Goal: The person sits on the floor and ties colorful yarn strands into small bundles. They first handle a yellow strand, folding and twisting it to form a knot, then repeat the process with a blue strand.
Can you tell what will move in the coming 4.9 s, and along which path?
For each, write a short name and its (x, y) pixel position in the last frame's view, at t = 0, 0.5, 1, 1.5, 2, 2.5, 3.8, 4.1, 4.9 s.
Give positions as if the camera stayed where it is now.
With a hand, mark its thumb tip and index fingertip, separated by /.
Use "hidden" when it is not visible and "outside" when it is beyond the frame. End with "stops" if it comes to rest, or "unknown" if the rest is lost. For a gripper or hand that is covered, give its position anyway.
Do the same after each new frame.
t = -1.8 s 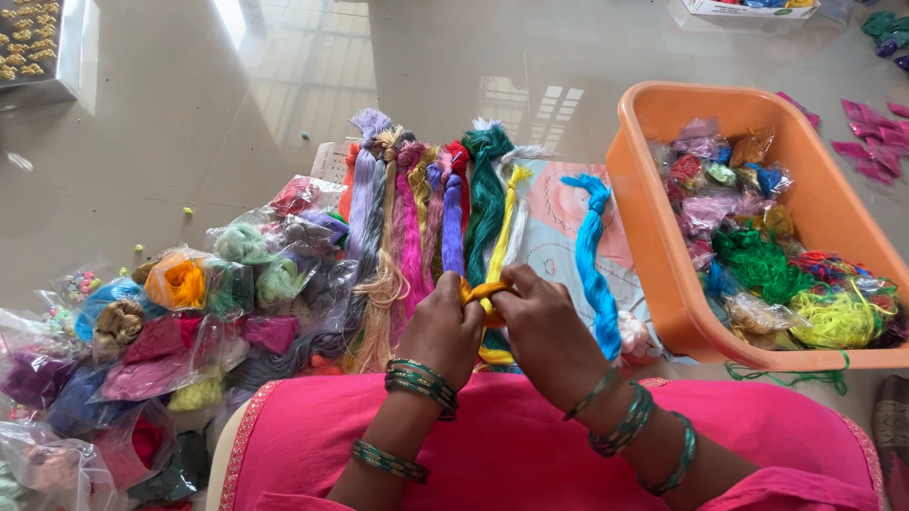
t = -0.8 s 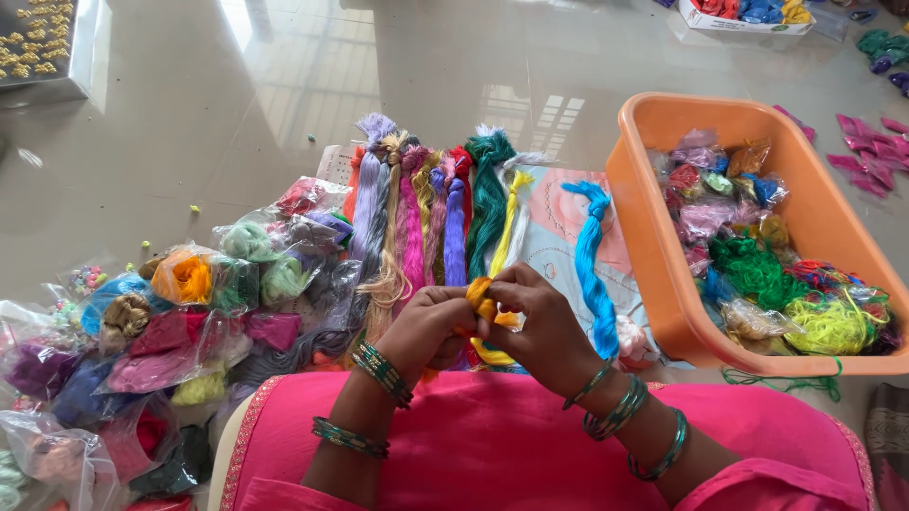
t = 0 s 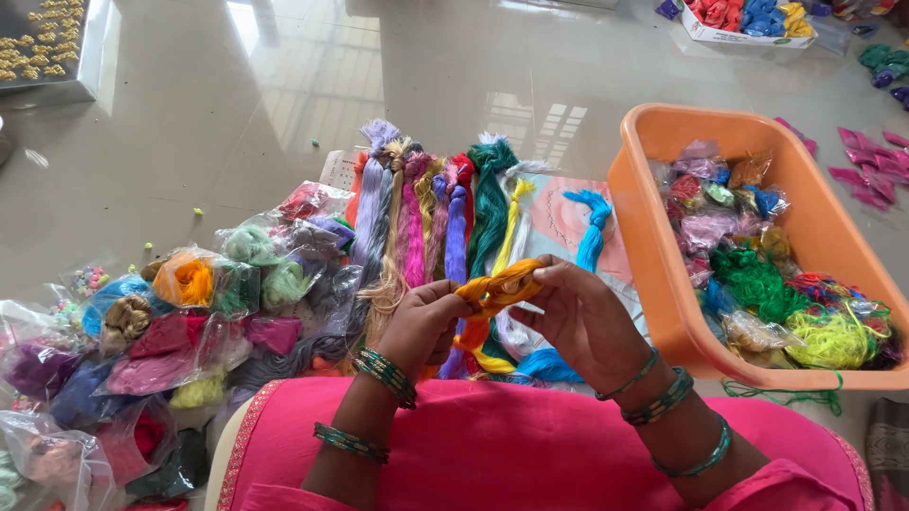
orange-yellow yarn skein: (498, 291) (511, 294) (514, 281) (533, 260) (533, 279) (482, 273) (474, 276) (474, 339) (513, 327)
left hand: (466, 302)/(473, 305) (460, 297)/(469, 291) (450, 296)/(466, 295) (435, 289)/(444, 280) (442, 289)/(461, 313) (357, 239)/(389, 255) (320, 244)/(349, 246) (398, 253)/(435, 271) (508, 326)/(497, 303)
right hand: (547, 271)/(528, 269) (552, 270)/(547, 279) (553, 280)/(542, 285) (593, 249)/(583, 248) (602, 273)/(585, 276) (567, 324)/(556, 311) (625, 234)/(601, 236) (531, 355)/(507, 337) (525, 297)/(515, 304)

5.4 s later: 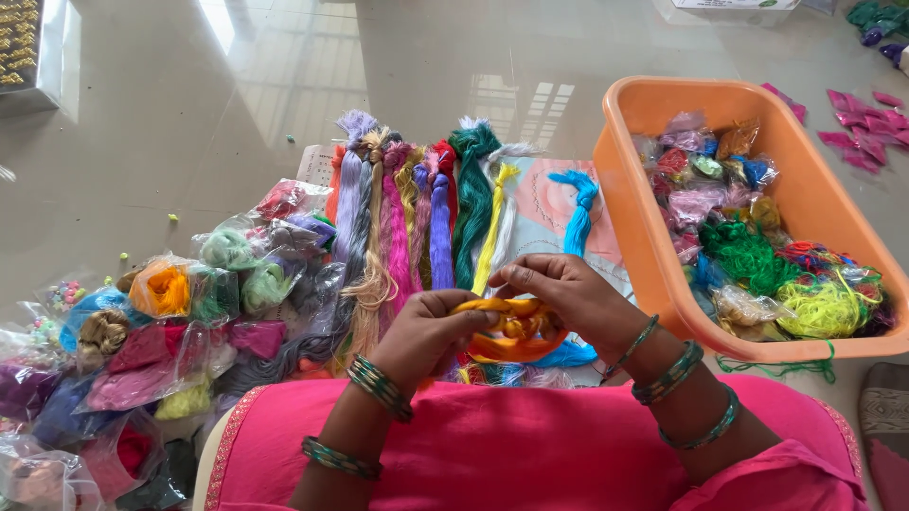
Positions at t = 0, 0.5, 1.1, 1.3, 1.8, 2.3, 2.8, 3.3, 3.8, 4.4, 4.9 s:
orange-yellow yarn skein: (511, 326) (475, 301) (460, 305) (461, 291) (445, 324) (493, 335) (499, 315) (500, 318) (475, 311) (464, 301) (459, 319)
left hand: (484, 311)/(494, 308) (464, 294)/(473, 308) (429, 280)/(413, 289) (393, 278)/(387, 292) (424, 261)/(455, 298) (471, 308)/(492, 303) (480, 307)/(471, 258) (474, 299)/(481, 304) (463, 293)/(473, 309) (437, 284)/(419, 288) (434, 274)/(446, 284)
right hand: (513, 272)/(497, 288) (502, 283)/(485, 278) (529, 273)/(520, 271) (569, 250)/(564, 247) (486, 316)/(468, 303) (492, 271)/(466, 283) (502, 270)/(483, 280) (501, 270)/(481, 282) (512, 255)/(482, 267) (529, 265)/(522, 261) (494, 342)/(477, 333)

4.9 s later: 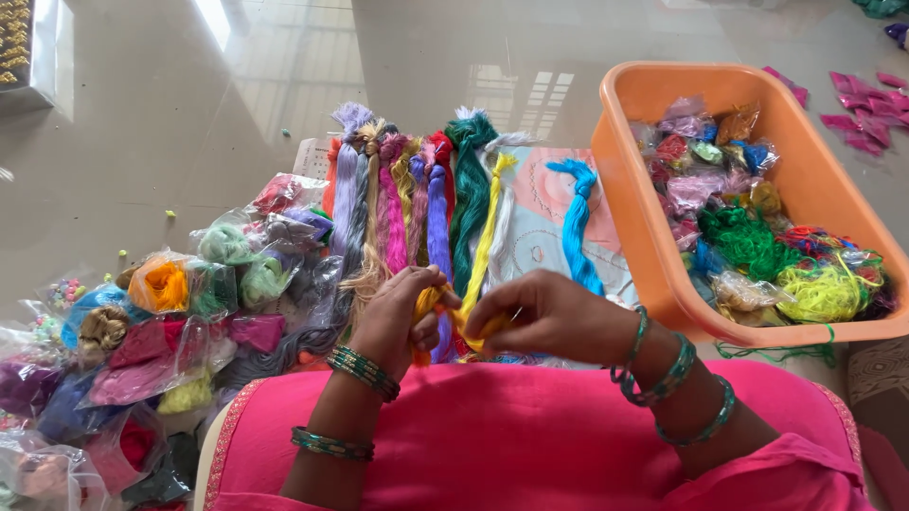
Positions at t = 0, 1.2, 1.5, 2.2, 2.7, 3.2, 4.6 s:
orange-yellow yarn skein: (454, 317) (477, 311) (485, 320) (482, 325) (492, 322) (474, 310) (465, 300)
left hand: (429, 271)/(442, 281) (474, 315)/(470, 289) (473, 312)/(466, 285) (474, 310)/(462, 279) (468, 298)/(466, 303) (449, 292)/(453, 302) (475, 313)/(469, 296)
right hand: (489, 339)/(471, 330) (482, 274)/(465, 275) (479, 281)/(471, 275) (480, 312)/(465, 302) (487, 292)/(474, 285) (493, 275)/(475, 265) (492, 270)/(473, 271)

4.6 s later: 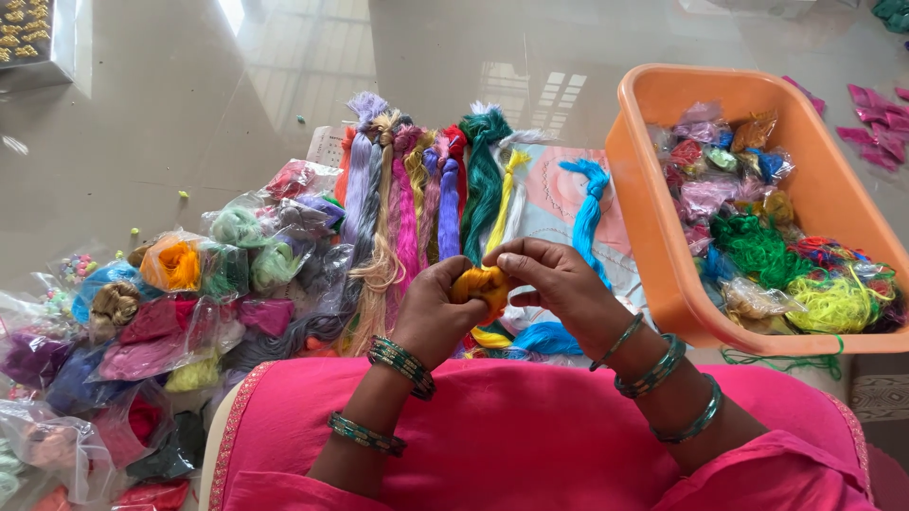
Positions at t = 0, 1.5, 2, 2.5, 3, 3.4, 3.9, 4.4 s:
orange-yellow yarn skein: (480, 290) (516, 272) (551, 252) (561, 251) (531, 275) (502, 287) (488, 293) (515, 267)
small clear plastic bag: hidden hidden hidden outside (463, 280) (463, 293) (465, 289) (463, 270)
left hand: (489, 303)/(483, 286) (497, 259)/(507, 242) (517, 388)/(511, 375) outside (456, 286)/(448, 279) (463, 279)/(459, 273) (464, 256)/(451, 259) (462, 256)/(454, 256)
right hand: (510, 260)/(490, 261) (517, 241)/(496, 247) (541, 234)/(537, 227) (550, 229)/(543, 222) (514, 296)/(493, 259) (499, 301)/(489, 281) (479, 298)/(482, 277) (503, 275)/(492, 256)

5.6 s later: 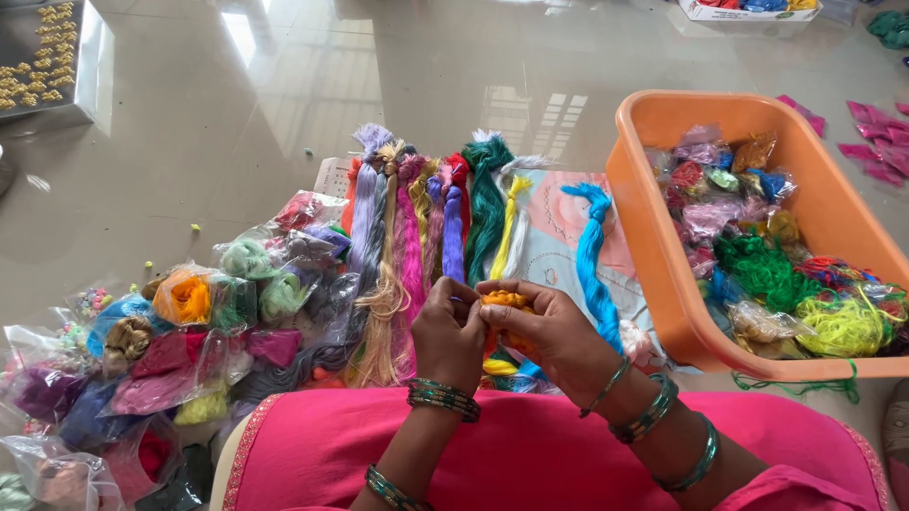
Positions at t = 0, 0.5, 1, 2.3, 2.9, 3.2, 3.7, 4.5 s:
orange-yellow yarn skein: (506, 314) (622, 282) (535, 308) (516, 308) (533, 309) (524, 301) (488, 315) (506, 310)
small clear plastic bag: (480, 317) (475, 309) (475, 305) (486, 301) (507, 323) (505, 305) (484, 312) (505, 312)
left hand: (480, 298)/(472, 300) (469, 295)/(461, 296) (467, 292)/(458, 296) (482, 297)/(484, 298) (498, 306)/(500, 303) (501, 304)/(498, 299) (471, 293)/(471, 292) (500, 310)/(499, 306)
right hand: (499, 308)/(480, 294) (607, 226)/(582, 237) (538, 269)/(503, 277) (508, 301)/(505, 285) (519, 302)/(518, 294) (506, 289)/(522, 287) (510, 298)/(495, 290) (508, 293)/(514, 295)

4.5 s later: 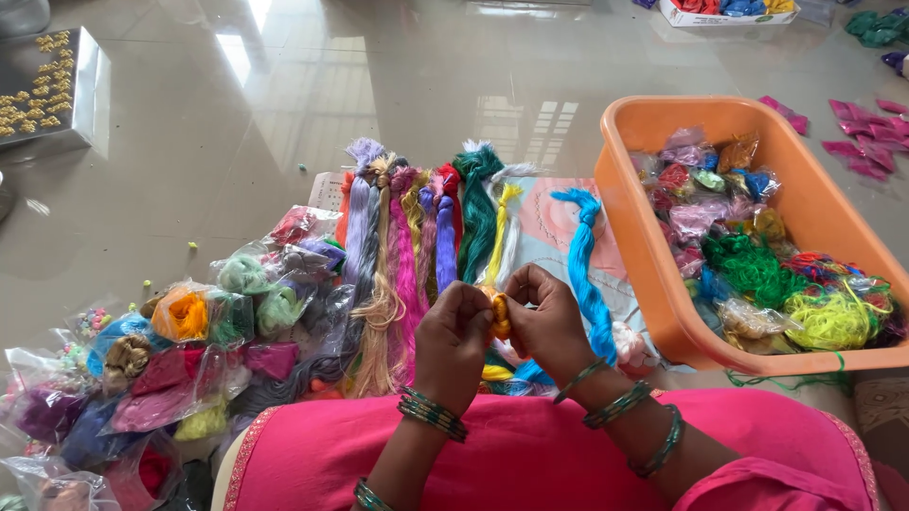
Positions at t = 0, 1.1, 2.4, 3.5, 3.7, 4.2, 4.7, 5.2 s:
orange-yellow yarn skein: (497, 314) (504, 333) (476, 320) (457, 325) (457, 317) (480, 304) (474, 306) (476, 311)
small clear plastic bag: (496, 317) (498, 322) (476, 316) (457, 323) (457, 316) (482, 303) (476, 305) (476, 309)
left hand: (490, 314)/(489, 311) (493, 320)/(494, 315) (448, 289)/(478, 287) (432, 286)/(458, 270) (423, 281)/(456, 266) (471, 300)/(490, 291) stops
right hand: (499, 297)/(504, 299) (492, 298)/(482, 301) (506, 317)/(483, 300) (482, 320)/(460, 300) (483, 314)/(461, 296) (517, 277)/(512, 274) (506, 285)/(487, 286) (475, 336)/(459, 307)

